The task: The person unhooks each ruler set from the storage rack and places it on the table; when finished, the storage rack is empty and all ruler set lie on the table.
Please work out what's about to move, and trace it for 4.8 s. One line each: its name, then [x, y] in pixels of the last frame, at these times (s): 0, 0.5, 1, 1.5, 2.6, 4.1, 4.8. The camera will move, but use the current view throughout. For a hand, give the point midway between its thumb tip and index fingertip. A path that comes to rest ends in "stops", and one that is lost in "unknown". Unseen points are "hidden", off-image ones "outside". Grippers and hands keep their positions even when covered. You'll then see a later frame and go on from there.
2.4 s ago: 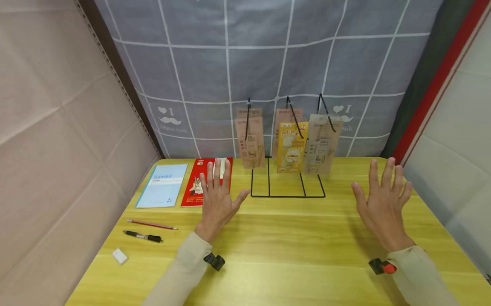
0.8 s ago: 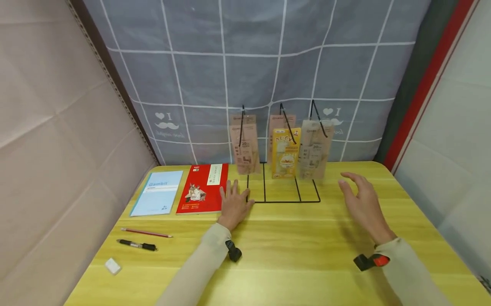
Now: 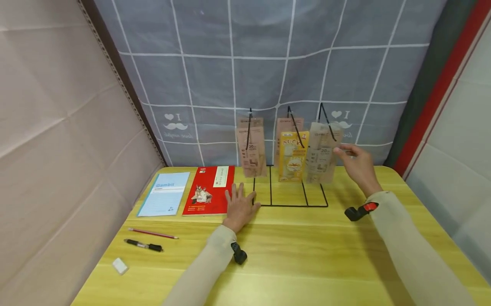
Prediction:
grey ruler set packet: [322, 156] [323, 157] [328, 166] [331, 176] [375, 208] [417, 238] [386, 230]
right hand: [340, 146] [339, 147] [342, 154] [347, 164] [392, 191] [433, 226] [366, 159]

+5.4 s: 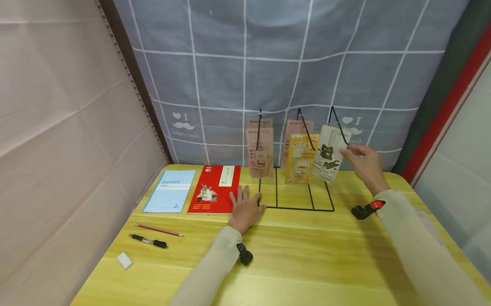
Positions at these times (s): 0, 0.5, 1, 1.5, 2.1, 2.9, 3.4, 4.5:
white cat ruler set packet: [331, 154] [331, 158] [334, 170] [342, 182] [381, 223] [392, 249] [387, 249] [379, 257]
right hand: [346, 147] [348, 147] [352, 157] [362, 170] [401, 200] [403, 227] [397, 230] [339, 163]

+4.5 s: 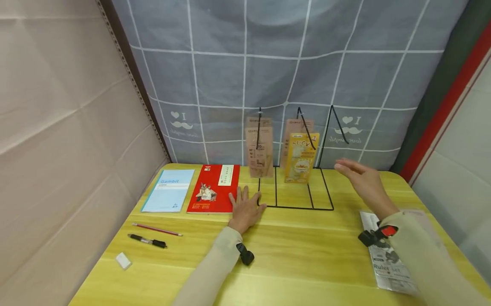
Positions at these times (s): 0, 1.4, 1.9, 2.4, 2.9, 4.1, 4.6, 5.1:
yellow duck ruler set packet: [302, 157] [306, 167] [309, 184] [320, 195] [343, 233] [343, 259] stops
right hand: [339, 162] [320, 154] [324, 170] [337, 179] [358, 211] [353, 238] [356, 232] [342, 185]

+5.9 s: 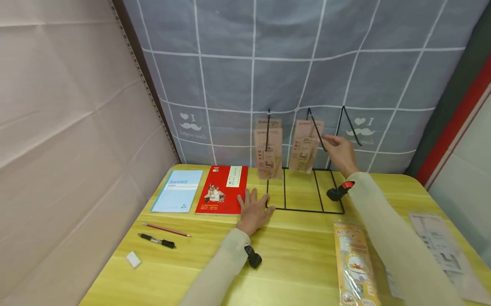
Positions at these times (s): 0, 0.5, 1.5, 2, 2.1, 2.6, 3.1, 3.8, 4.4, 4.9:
pink ruler set packet: [305, 146] [305, 147] [312, 173] [316, 187] [317, 190] [318, 224] [312, 248] [308, 266] stops
right hand: [323, 137] [318, 137] [327, 160] [332, 174] [333, 177] [333, 208] [325, 228] [320, 247] [320, 248] [335, 214]

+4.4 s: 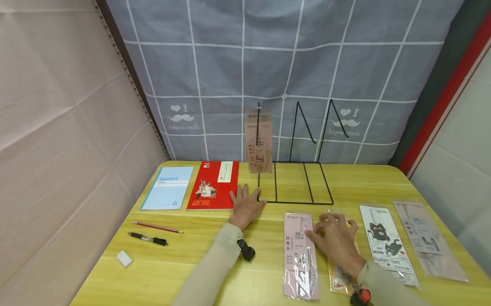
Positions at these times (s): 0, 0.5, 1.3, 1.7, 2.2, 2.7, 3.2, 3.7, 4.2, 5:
pink ruler set packet: [259, 148] [259, 148] [259, 148] [259, 148] [259, 148] [259, 152] [260, 164] [261, 179] [261, 190] [257, 247]
left hand: [263, 196] [263, 196] [264, 197] [256, 177] [249, 139] [250, 143] [249, 154] [249, 169] [249, 183] [245, 229]
right hand: [311, 237] [325, 204] [321, 194] stops

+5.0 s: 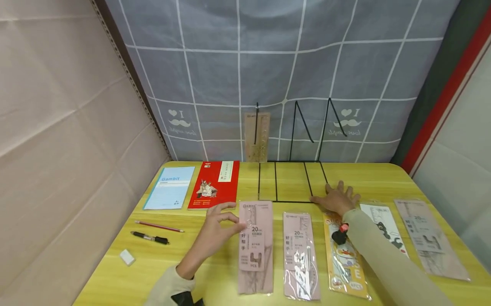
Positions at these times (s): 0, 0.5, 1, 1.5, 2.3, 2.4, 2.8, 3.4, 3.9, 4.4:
pink ruler set packet: [255, 247] [253, 253] stops
pale pink ruler set packet: [257, 138] [257, 138] [257, 138] [257, 138] [257, 138] [257, 138] [257, 137] [256, 142] [256, 151] [256, 167]
left hand: [243, 229] [245, 233] [245, 237] [244, 232] [237, 143] [240, 141] [247, 134] [247, 138] [248, 148] [247, 163]

